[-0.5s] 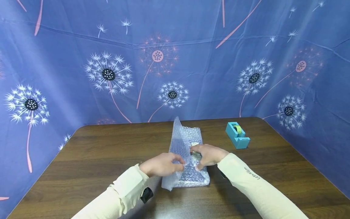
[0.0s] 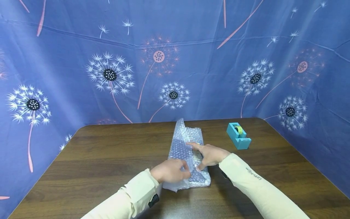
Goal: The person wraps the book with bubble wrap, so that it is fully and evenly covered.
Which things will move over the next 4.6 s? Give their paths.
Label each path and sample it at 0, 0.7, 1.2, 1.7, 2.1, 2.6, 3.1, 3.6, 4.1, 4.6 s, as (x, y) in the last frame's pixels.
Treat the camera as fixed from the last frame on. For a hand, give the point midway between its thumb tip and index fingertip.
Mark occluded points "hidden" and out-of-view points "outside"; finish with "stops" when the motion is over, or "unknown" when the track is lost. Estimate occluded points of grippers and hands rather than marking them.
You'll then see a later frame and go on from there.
bubble wrap sheet: (188, 156) (189, 158) (188, 159) (188, 165) (188, 169) stops
dark blue book: (187, 159) (187, 160) (188, 161) (187, 167) (189, 171) (190, 170) stops
right hand: (195, 158) (196, 163) (196, 164) (196, 170) (196, 174) (196, 174) (195, 170) (200, 145) (202, 136) (200, 137)

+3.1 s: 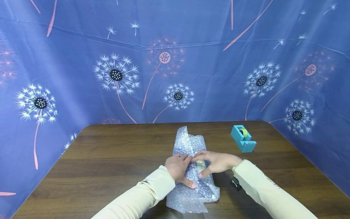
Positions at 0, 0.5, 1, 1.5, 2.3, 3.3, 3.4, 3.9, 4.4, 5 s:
right hand: (198, 171) (204, 146) (206, 138) (204, 138) (206, 152) (206, 159) stops

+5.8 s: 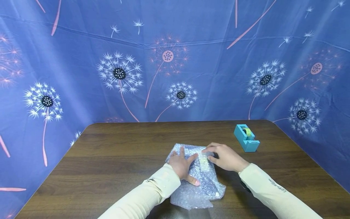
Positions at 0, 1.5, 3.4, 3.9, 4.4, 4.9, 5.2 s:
right hand: (209, 157) (263, 140) unknown

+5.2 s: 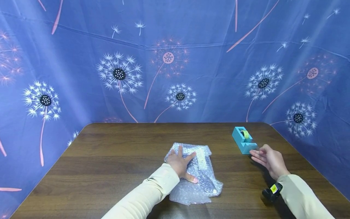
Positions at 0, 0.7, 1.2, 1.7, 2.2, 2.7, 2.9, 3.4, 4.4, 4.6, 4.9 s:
strip of clear tape: hidden hidden hidden hidden (250, 153) (245, 156) (239, 154) (209, 152) (192, 148) (194, 150) (196, 154)
right hand: (265, 153) (261, 147) (262, 150) (264, 155) (257, 158) (250, 162) (244, 160) (219, 155) (198, 152) (199, 154) (202, 159)

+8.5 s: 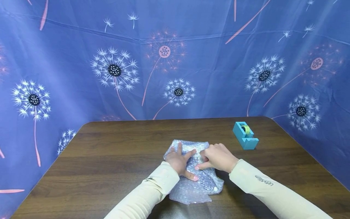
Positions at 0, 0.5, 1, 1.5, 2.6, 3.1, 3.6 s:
right hand: (206, 168) (203, 157) (204, 166) (204, 161) (205, 169) (206, 162) (204, 158)

